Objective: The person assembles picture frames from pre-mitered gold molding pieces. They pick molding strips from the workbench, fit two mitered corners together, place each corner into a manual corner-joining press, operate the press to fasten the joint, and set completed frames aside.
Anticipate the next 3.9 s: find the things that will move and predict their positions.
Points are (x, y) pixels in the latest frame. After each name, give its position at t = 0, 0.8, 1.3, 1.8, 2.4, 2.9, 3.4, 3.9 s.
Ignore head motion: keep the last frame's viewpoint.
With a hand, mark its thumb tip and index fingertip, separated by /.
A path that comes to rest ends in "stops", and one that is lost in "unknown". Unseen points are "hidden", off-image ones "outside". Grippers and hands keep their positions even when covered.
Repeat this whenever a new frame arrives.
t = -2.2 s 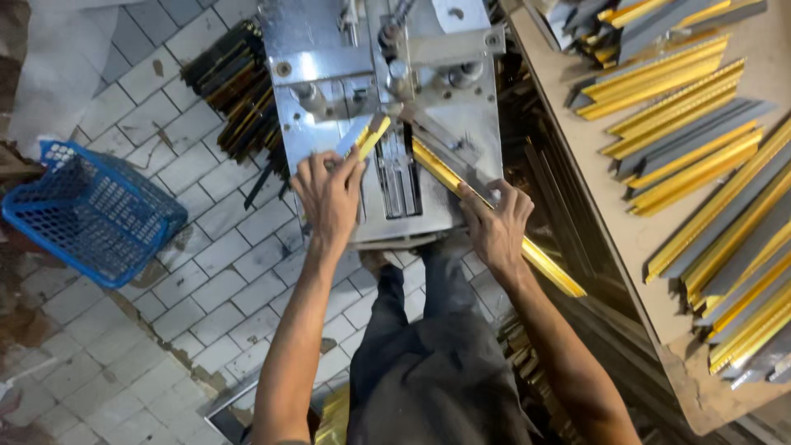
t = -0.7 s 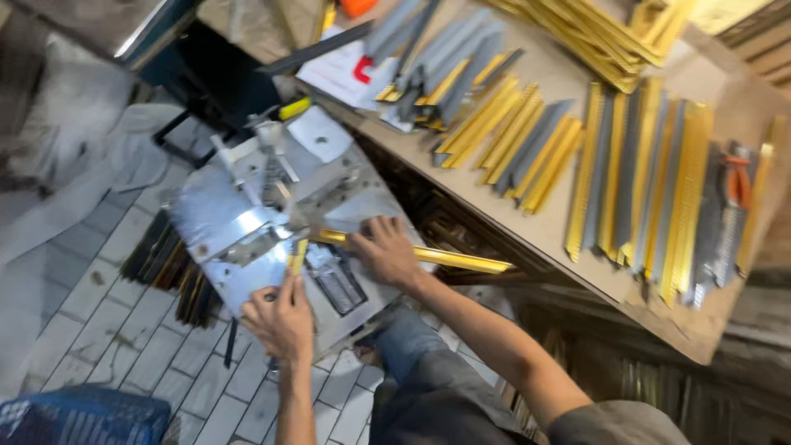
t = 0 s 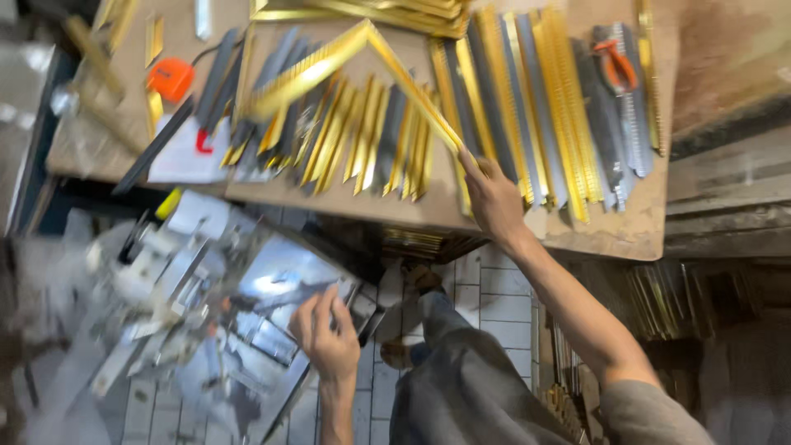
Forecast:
short gold molding strip: (309, 72) (340, 41) stops
long gold molding strip: (426, 109) (432, 124) stops
short gold molding strip: hidden (366, 135) (307, 317) (235, 337) (237, 327) (238, 326) (249, 373) outside
long gold molding strip: hidden (526, 158) (421, 210) (326, 279) (321, 278) (328, 277) (326, 297) (318, 370)
left hand: (338, 302)/(333, 291) (373, 167)/(353, 157) (314, 358)/(293, 342) (253, 354)/(237, 349) (252, 338)/(233, 336) (248, 342)/(233, 337) (263, 385)/(256, 389) (312, 364)/(305, 367)
right hand: (469, 182)/(463, 154) (495, 117)/(521, 100) (452, 231)/(432, 213) (309, 297)/(294, 292) (279, 295)/(267, 288) (290, 289)/(269, 287) (364, 285)/(332, 270) (423, 208)/(421, 174)

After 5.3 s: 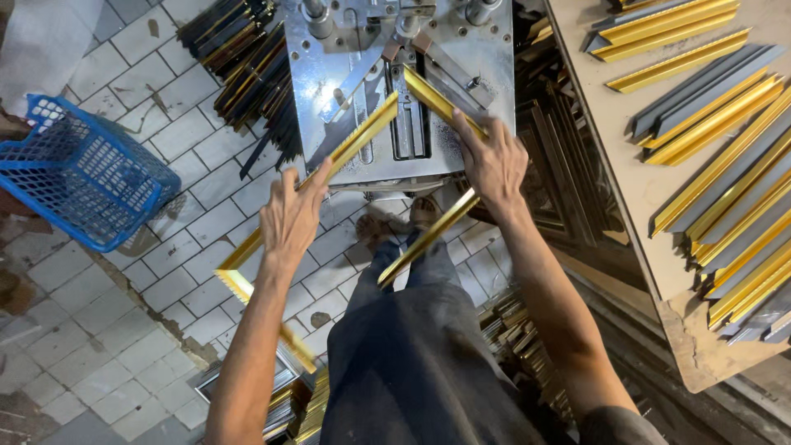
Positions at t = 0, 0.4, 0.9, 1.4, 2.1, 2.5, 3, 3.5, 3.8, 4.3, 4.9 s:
short gold molding strip: (442, 109) (434, 86) (435, 79) (436, 84) (439, 70) (448, 226) (246, 282) (291, 276) (295, 280) stops
long gold molding strip: (433, 235) (418, 237) (418, 241) (416, 234) (417, 233) (318, 277) (294, 184) (308, 162) (307, 167) (305, 166) (309, 159)
short gold molding strip: (266, 321) (296, 275) (297, 283) (295, 274) (301, 272) (191, 210) (449, 150) (441, 80) (433, 79) (433, 74) (435, 81)
long gold molding strip: (315, 183) (323, 147) (319, 153) (321, 149) (329, 140) (319, 156) (406, 259) (415, 239) stops
left hand: (325, 191)/(329, 160) (351, 138)/(354, 106) (376, 103)/(369, 81) (376, 103)/(371, 83) (355, 310)/(361, 310) (198, 279)/(207, 268) (414, 94)/(408, 83) (367, 122)/(359, 104) (376, 105)/(368, 83) (375, 100)/(371, 78) (374, 105)/(369, 87)
right hand: (461, 139)/(457, 113) (441, 103)/(443, 82) (440, 100)/(445, 81) (443, 102)/(446, 83) (451, 96)/(449, 72) (392, 177)/(407, 159) (416, 274)/(419, 276) (456, 112)/(455, 93) (445, 104)/(448, 88) (442, 95)/(449, 86) (445, 105)/(452, 95)

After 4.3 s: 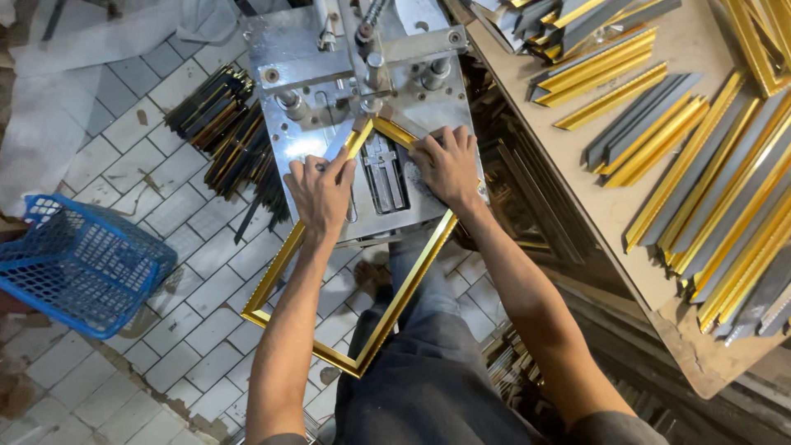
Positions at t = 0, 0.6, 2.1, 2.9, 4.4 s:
short gold molding strip: (611, 98) (611, 98) (611, 98) (536, 162) (442, 211)
left hand: (353, 165)/(347, 148) (353, 170)/(346, 156) (397, 191)/(382, 178) (494, 183)/(489, 155) (427, 230)/(417, 216)
right hand: (413, 153)/(417, 145) (417, 160)/(422, 151) (754, 30)/(776, 7) (554, 173)/(556, 155) (703, 204)/(717, 203)

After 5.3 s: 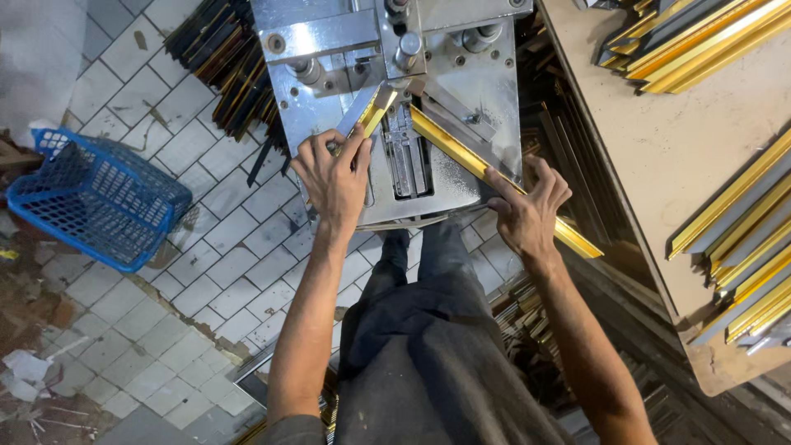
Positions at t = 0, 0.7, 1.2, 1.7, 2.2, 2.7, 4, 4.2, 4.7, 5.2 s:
short gold molding strip: (368, 121) (373, 126) (379, 102) (382, 119) (368, 99) outside hidden hidden hidden hidden
long gold molding strip: (504, 183) (494, 161) (496, 163) (497, 164) (507, 165) outside (779, 151) stops
short gold molding strip: hidden hidden hidden hidden hidden hidden (395, 153) (360, 156) (370, 118) (374, 111)
long gold molding strip: hidden hidden hidden hidden hidden hidden (574, 244) (498, 190) (500, 159) (500, 157)
left hand: (369, 144)/(361, 128) (374, 145)/(366, 123) (373, 131)/(365, 113) (373, 142)/(370, 125) (364, 134)/(356, 115) (500, 219)/(506, 207) (380, 193)/(382, 166) (349, 189)/(343, 169) (373, 144)/(364, 123) (373, 134)/(370, 110)
right hand: (489, 199)/(488, 174) (443, 134)/(442, 111) (444, 123)/(448, 105) (449, 131)/(450, 111) (447, 140)/(452, 110) (699, 193)/(740, 170) (513, 208)/(515, 186) (461, 183)/(455, 155) (448, 129)/(443, 105) (448, 125)/(452, 111)

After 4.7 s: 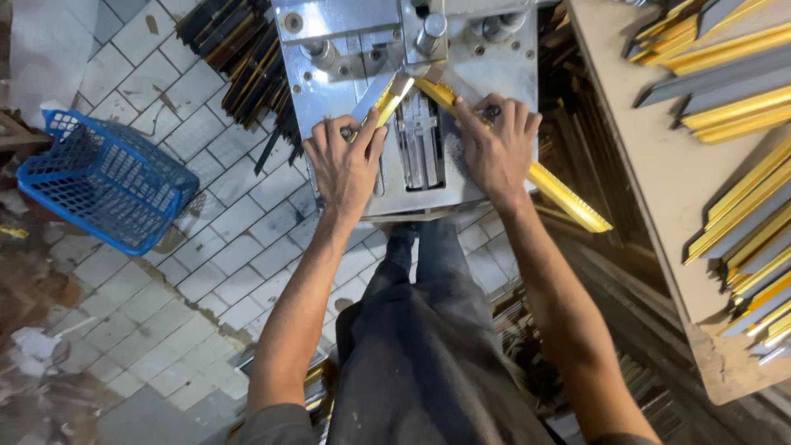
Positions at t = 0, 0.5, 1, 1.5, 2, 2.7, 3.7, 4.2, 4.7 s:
short gold molding strip: hidden hidden hidden hidden hidden outside (451, 94) stops
long gold molding strip: (748, 185) (748, 185) (748, 185) (748, 185) outside (584, 218) (435, 266) stops
short gold molding strip: (381, 111) (385, 104) (388, 104) (347, 208) (332, 264) (307, 328) (317, 307) (316, 301) (317, 308)
long gold molding strip: (513, 156) (513, 154) (519, 156) (475, 200) (434, 213) (465, 294) (335, 175) (334, 166) (333, 179)
left hand: (383, 138)/(375, 116) (383, 127)/(381, 102) (383, 131)/(379, 109) (395, 213)/(391, 193) (415, 210)/(419, 193) (447, 268)/(421, 268) (371, 154)/(373, 128) (388, 116)/(376, 93) (390, 134)/(384, 113)
right hand: (460, 123)/(456, 99) (461, 119)/(465, 105) (459, 120)/(462, 101) (500, 228)/(512, 197) (719, 164)/outside (601, 179)/(615, 168) (463, 122)/(462, 95) (464, 111)/(465, 91) (468, 128)/(464, 110)

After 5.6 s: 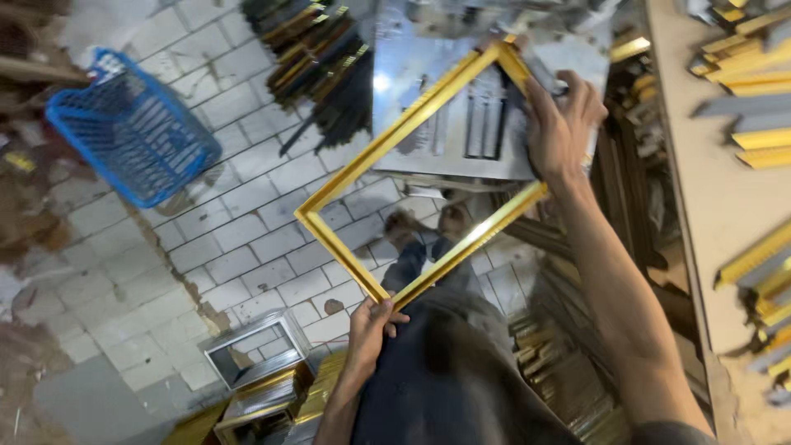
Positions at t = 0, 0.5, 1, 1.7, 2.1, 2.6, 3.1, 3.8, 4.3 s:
short gold molding strip: (525, 84) (453, 246) (297, 269) (342, 259) (339, 266) (341, 263) (340, 263) (555, 29) hidden
long gold molding strip: (470, 245) (325, 238) (353, 186) (378, 152) (377, 146) (372, 157) (368, 148) (789, 86) hidden
short gold molding strip: (344, 260) (287, 169) (518, 171) (515, 89) (515, 82) (513, 87) (513, 81) outside hidden
long gold molding strip: (398, 130) (422, 162) (457, 277) (467, 247) (462, 248) (461, 250) (455, 247) (606, 189) hidden
left hand: (382, 299)/(387, 295) (222, 217)/(229, 213) (491, 105)/(481, 98) (447, 111)/(450, 84) (452, 96)/(445, 66) (448, 107)/(448, 89) (437, 108)/(412, 68) (451, 113)/(423, 102) (462, 132)/(448, 113)
right hand: (529, 116)/(530, 90) (478, 213)/(491, 201) (494, 258)/(497, 267) (519, 115)/(524, 91) (519, 106)/(531, 98) (523, 117)/(532, 107) (517, 112)/(533, 92) (657, 232)/(669, 208) outside

